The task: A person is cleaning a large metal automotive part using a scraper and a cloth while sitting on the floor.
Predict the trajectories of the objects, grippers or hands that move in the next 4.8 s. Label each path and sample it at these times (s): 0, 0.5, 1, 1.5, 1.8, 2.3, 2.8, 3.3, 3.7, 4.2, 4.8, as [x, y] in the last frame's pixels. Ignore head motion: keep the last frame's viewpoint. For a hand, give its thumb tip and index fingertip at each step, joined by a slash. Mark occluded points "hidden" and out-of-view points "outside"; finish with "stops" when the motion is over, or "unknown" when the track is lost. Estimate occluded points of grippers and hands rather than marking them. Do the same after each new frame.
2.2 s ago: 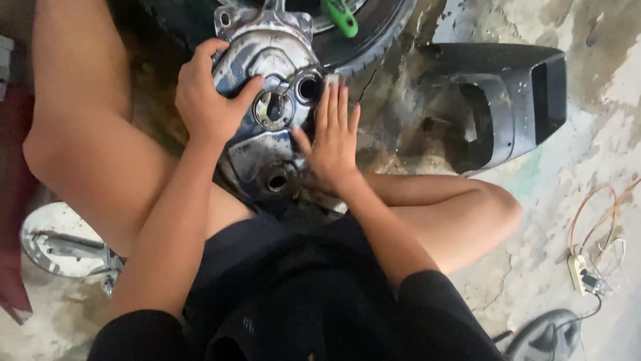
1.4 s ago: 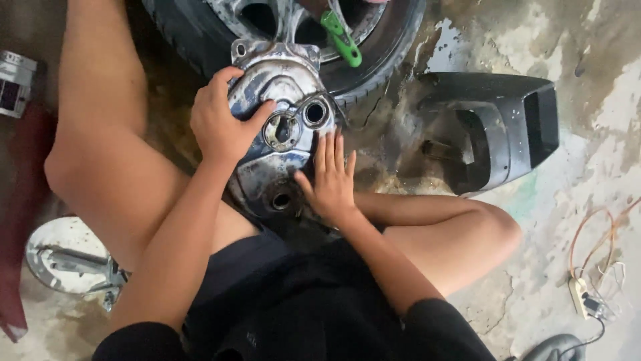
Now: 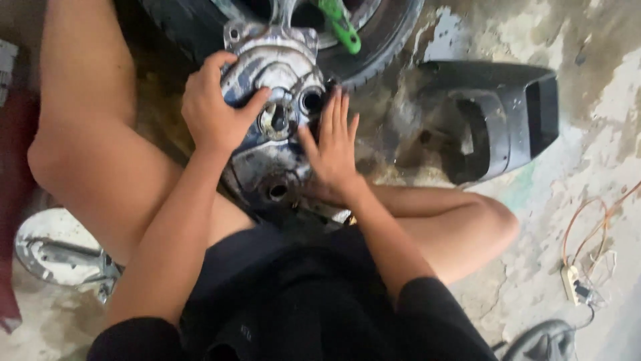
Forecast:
small folded piece of sandpaper: [335, 89] [331, 97] [325, 74] [316, 96] [317, 130] [319, 117] [316, 111] [318, 108] [318, 109] [319, 108] [313, 115]
right hand: [300, 130]/[332, 95] [292, 143]/[325, 104] [283, 113]/[319, 75] [287, 137]/[310, 102] [303, 164]/[308, 133] [323, 143]/[313, 120] [318, 128]/[314, 122] [331, 132]/[313, 113] [319, 128]/[315, 119] [337, 127]/[324, 109] [321, 125]/[311, 113]

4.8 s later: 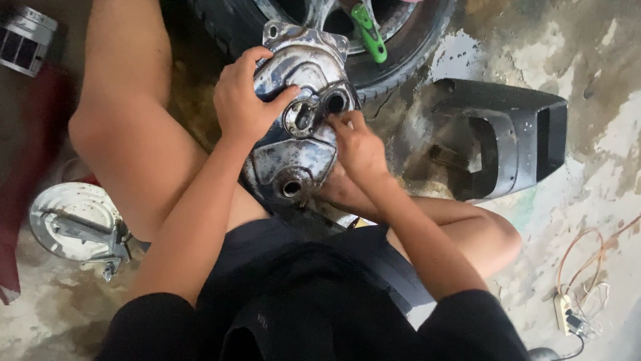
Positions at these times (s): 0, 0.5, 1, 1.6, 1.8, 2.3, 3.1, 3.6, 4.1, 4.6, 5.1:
small folded piece of sandpaper: [334, 117] [329, 128] [353, 107] [332, 110] [338, 113] [332, 109] [327, 116] [351, 103] [330, 112] [378, 124] [352, 132]
right hand: [340, 128]/[332, 115] [318, 150]/[321, 127] [356, 129]/[347, 111] [328, 117]/[335, 128] [342, 130]/[335, 114] [325, 112]/[331, 124] [325, 128]/[326, 127] [360, 110]/[358, 104] [331, 124]/[341, 128] [375, 136]/[379, 117] [340, 150]/[338, 128]

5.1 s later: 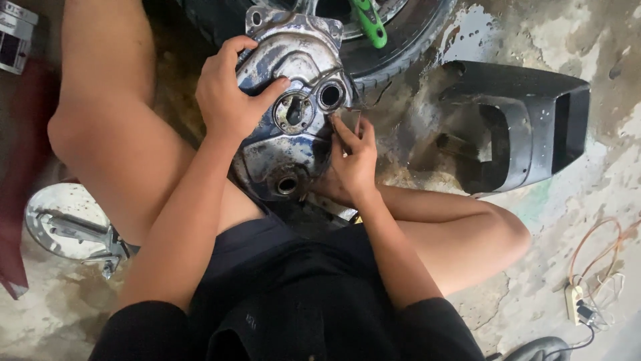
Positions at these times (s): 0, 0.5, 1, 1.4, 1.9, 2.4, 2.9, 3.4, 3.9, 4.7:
small folded piece of sandpaper: [349, 122] [362, 107] [362, 107] [350, 109] [349, 97] [350, 107] [343, 92] [351, 86] [348, 93] [353, 103]
right hand: [336, 141]/[334, 118] [348, 106]/[378, 99] [353, 110]/[357, 104] [341, 105]/[349, 102] [348, 96]/[348, 87] [344, 101]/[351, 105] [343, 94]/[341, 82] [348, 95]/[358, 99] [345, 90]/[350, 86] [343, 103]/[352, 113]

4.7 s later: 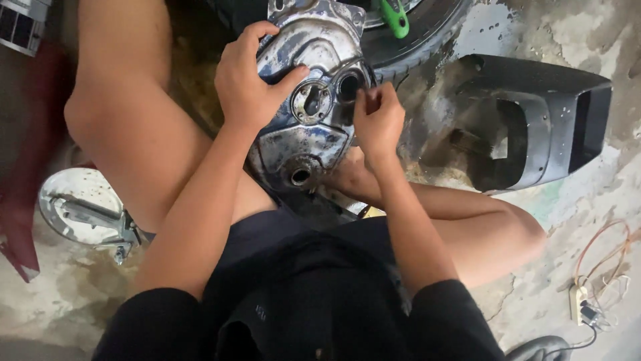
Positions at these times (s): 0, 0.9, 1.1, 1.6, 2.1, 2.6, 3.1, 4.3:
small folded piece of sandpaper: [372, 94] [369, 89] [371, 95] [360, 80] [368, 96] [361, 78] [367, 79] [373, 80]
right hand: [361, 94]/[370, 105] [364, 91]/[370, 96] [362, 91]/[370, 104] [358, 77]/[363, 73] [360, 93]/[367, 107] [358, 77]/[365, 72] [363, 78]/[370, 82] [368, 81]/[374, 95]

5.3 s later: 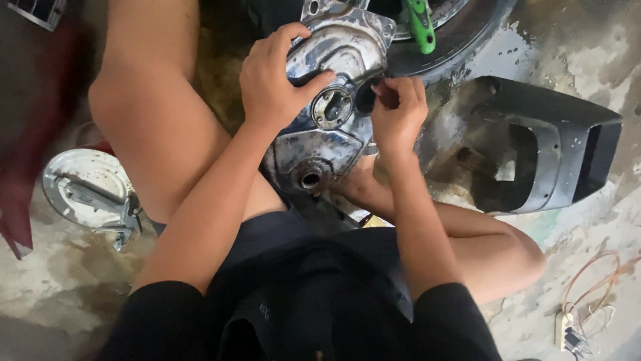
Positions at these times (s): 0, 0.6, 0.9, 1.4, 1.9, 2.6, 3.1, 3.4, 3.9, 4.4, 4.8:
small folded piece of sandpaper: [386, 91] [387, 109] [390, 89] [388, 106] [380, 87] [389, 89] [390, 87] [387, 109] [386, 87] [390, 105] [379, 87]
right hand: [383, 95]/[386, 85] [376, 111]/[381, 110] [386, 95]/[391, 92] [378, 106]/[383, 116] [379, 88]/[385, 85] [382, 100]/[390, 102] [387, 91]/[393, 91] [378, 110]/[383, 121] [385, 90]/[387, 84] [381, 107]/[381, 114] [383, 90]/[382, 81]

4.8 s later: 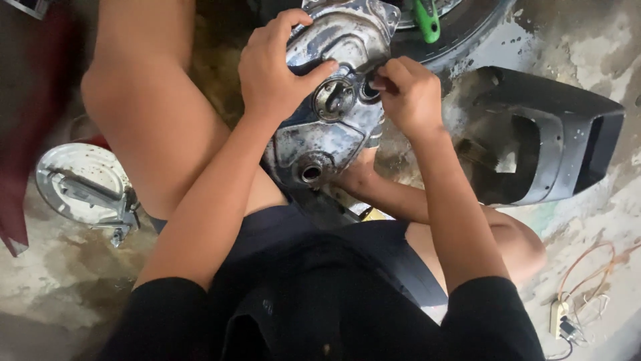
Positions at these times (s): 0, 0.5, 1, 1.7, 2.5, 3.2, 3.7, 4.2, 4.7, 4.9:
small folded piece of sandpaper: [382, 80] [395, 94] [388, 80] [374, 141] [391, 94] [370, 84] [387, 76] [382, 77] [375, 78] [393, 83]
right hand: [386, 84]/[384, 74] [389, 98]/[392, 107] [391, 87]/[394, 76] [372, 140]/[367, 144] [385, 101]/[395, 90] [367, 89]/[372, 82] [388, 85]/[394, 77] [381, 75]/[387, 75] [375, 77]/[385, 73] [390, 90]/[397, 85]

